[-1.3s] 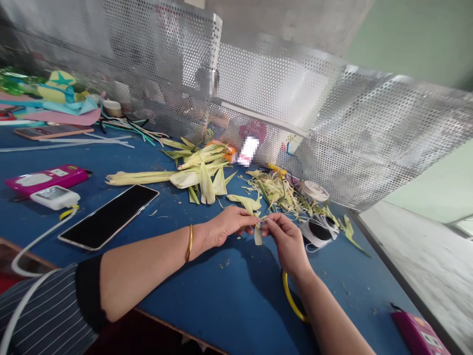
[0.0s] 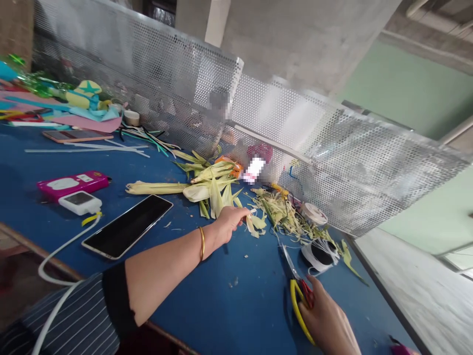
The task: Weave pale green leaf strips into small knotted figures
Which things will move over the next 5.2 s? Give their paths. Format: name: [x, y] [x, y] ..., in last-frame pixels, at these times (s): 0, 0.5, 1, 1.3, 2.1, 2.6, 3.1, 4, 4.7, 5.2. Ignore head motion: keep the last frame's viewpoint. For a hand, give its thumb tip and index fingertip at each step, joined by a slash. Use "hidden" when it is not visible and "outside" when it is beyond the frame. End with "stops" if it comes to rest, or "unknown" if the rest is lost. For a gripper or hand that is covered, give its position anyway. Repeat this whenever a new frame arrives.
small knotted pale green leaf figure: [249, 217] [246, 215] [250, 218] [253, 223] [252, 220] [250, 207] [249, 204] [245, 203] [245, 203] [254, 203]
scissors with yellow and red handles: [299, 285] [276, 248] [277, 250] [278, 249] [274, 247] [289, 242] [284, 245] [283, 248] [282, 247] [277, 249]
left hand: [252, 214]/[246, 218] [247, 210]/[242, 214] [251, 213]/[246, 217] [256, 219]/[249, 223] [256, 217]/[250, 220] [258, 213]/[253, 211] [258, 210]/[252, 204] [245, 205]/[250, 202] [241, 205]/[250, 191] [256, 206]/[254, 209]
right hand: [303, 300]/[302, 280] [278, 247]/[266, 237] [267, 253]/[262, 247] [266, 251]/[264, 250] [264, 249]/[261, 248] [279, 243]/[275, 234] [283, 244]/[268, 241] [283, 247]/[265, 245] [273, 247]/[271, 263] [263, 254]/[265, 242]

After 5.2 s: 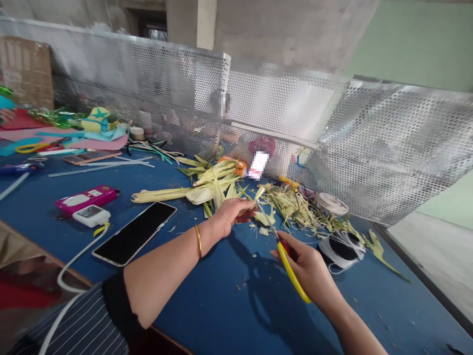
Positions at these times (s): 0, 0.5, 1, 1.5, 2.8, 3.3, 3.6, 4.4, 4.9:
small knotted pale green leaf figure: [256, 198] [252, 194] [282, 239] [282, 240] [260, 208] [257, 211] [249, 209] stops
scissors with yellow and red handles: [281, 246] [288, 242] [309, 230] [298, 235] [290, 243] [294, 238] [289, 235] stops
left hand: [257, 202]/[256, 205] [254, 198]/[252, 201] [286, 247]/[277, 249] [291, 249]/[286, 239] [264, 209]/[261, 206] [262, 202]/[258, 210] [256, 200]/[251, 206] [255, 200]/[251, 205] [252, 201]/[249, 206]
right hand: [270, 252]/[272, 238] [277, 252]/[280, 231] [293, 233]/[297, 223] [283, 236]/[286, 228] [283, 250]/[281, 232] [285, 246]/[288, 224] [286, 246]/[286, 224] [292, 244]/[288, 224] [293, 243]/[288, 224]

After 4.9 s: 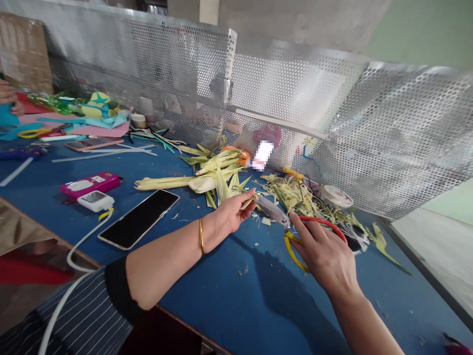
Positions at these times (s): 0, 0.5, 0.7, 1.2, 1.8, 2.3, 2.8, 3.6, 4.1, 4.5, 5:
small knotted pale green leaf figure: [250, 201] [249, 201] [248, 202] [249, 202] [255, 198] [254, 199] [256, 202] [266, 205] [280, 230] [283, 229] [270, 202]
scissors with yellow and red handles: [291, 225] [290, 226] [290, 227] [291, 226] [293, 223] [292, 223] [291, 225] [306, 222] [302, 226] [305, 225] [315, 231]
left hand: [255, 190]/[252, 195] [255, 190]/[251, 195] [254, 191]/[251, 196] [255, 191]/[251, 195] [257, 190]/[256, 194] [256, 192]/[256, 196] [257, 194]/[257, 198] [263, 199]/[265, 200] [285, 227]/[286, 220] [289, 238]/[283, 234] [269, 206]/[266, 203]
right hand: [295, 233]/[291, 214] [298, 234]/[291, 215] [297, 234]/[291, 216] [295, 234]/[291, 217] [297, 233]/[295, 214] [294, 233]/[293, 214] [295, 235]/[292, 217] [295, 224]/[294, 215] [289, 226]/[290, 220] [288, 228]/[294, 218] [302, 238]/[300, 225]

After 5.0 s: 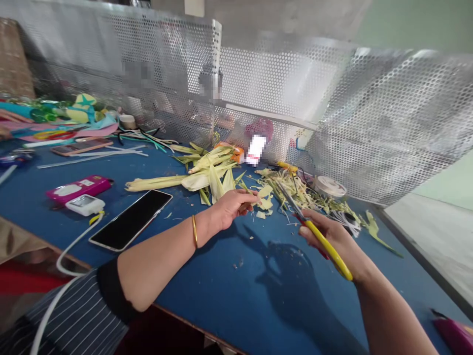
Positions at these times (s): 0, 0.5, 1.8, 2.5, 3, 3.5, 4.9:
small knotted pale green leaf figure: [262, 196] [261, 197] [261, 202] [261, 204] [261, 203] [259, 202] [273, 223]
scissors with yellow and red handles: [306, 221] [293, 231] [297, 234] [300, 236] [302, 232] [297, 217] [301, 218]
left hand: [261, 200]/[258, 197] [260, 201]/[259, 199] [256, 203]/[256, 205] [257, 205]/[254, 208] [260, 203]/[258, 205] [266, 194]/[261, 204] [280, 218]/[276, 219]
right hand: [294, 229]/[292, 217] [282, 239]/[278, 225] [291, 246]/[284, 225] [293, 247]/[287, 227] [293, 239]/[292, 223] [282, 225]/[286, 211] [287, 223]/[291, 210]

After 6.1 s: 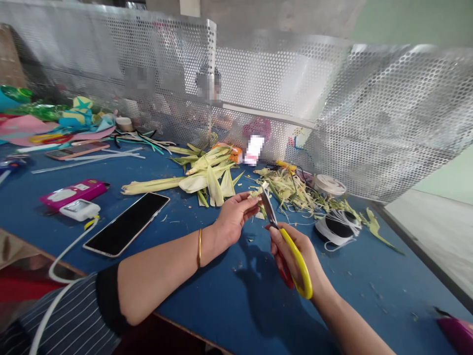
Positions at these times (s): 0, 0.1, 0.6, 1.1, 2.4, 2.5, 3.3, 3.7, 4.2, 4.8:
small knotted pale green leaf figure: [259, 193] [259, 194] [259, 194] [259, 196] [270, 206] [271, 207] stops
left hand: [261, 199]/[256, 196] [261, 199]/[256, 196] [260, 200]/[256, 197] [260, 201]/[256, 197] [273, 208]/[267, 205] [275, 211]/[270, 208] [280, 215]/[275, 221] [276, 207]/[277, 220] [278, 212]/[275, 224] [278, 217]/[273, 226]
right hand: [269, 228]/[270, 241] [267, 227]/[269, 239] [265, 232]/[268, 238] [264, 231]/[273, 243] [283, 210]/[284, 209] [279, 207]/[278, 207] [274, 205]/[276, 212] stops

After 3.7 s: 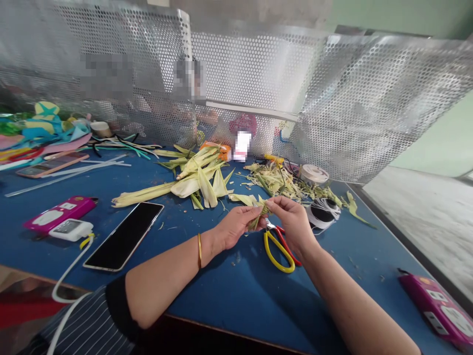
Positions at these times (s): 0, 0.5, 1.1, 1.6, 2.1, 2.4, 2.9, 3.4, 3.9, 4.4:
left hand: [266, 206]/[267, 216] [268, 209]/[266, 220] [268, 213]/[265, 222] [267, 207]/[265, 217] [263, 205]/[261, 213] [265, 208]/[264, 212] [264, 206]/[263, 208] [262, 202]/[260, 207] [259, 201]/[257, 203] [254, 199]/[251, 204]
right hand: [264, 201]/[267, 207] [263, 203]/[265, 208] [264, 204]/[267, 208] [268, 201]/[270, 207] [261, 207]/[259, 204] [260, 209]/[261, 207] [265, 204]/[263, 204] [252, 213]/[255, 223] [257, 207]/[252, 218] [252, 216]/[258, 226]

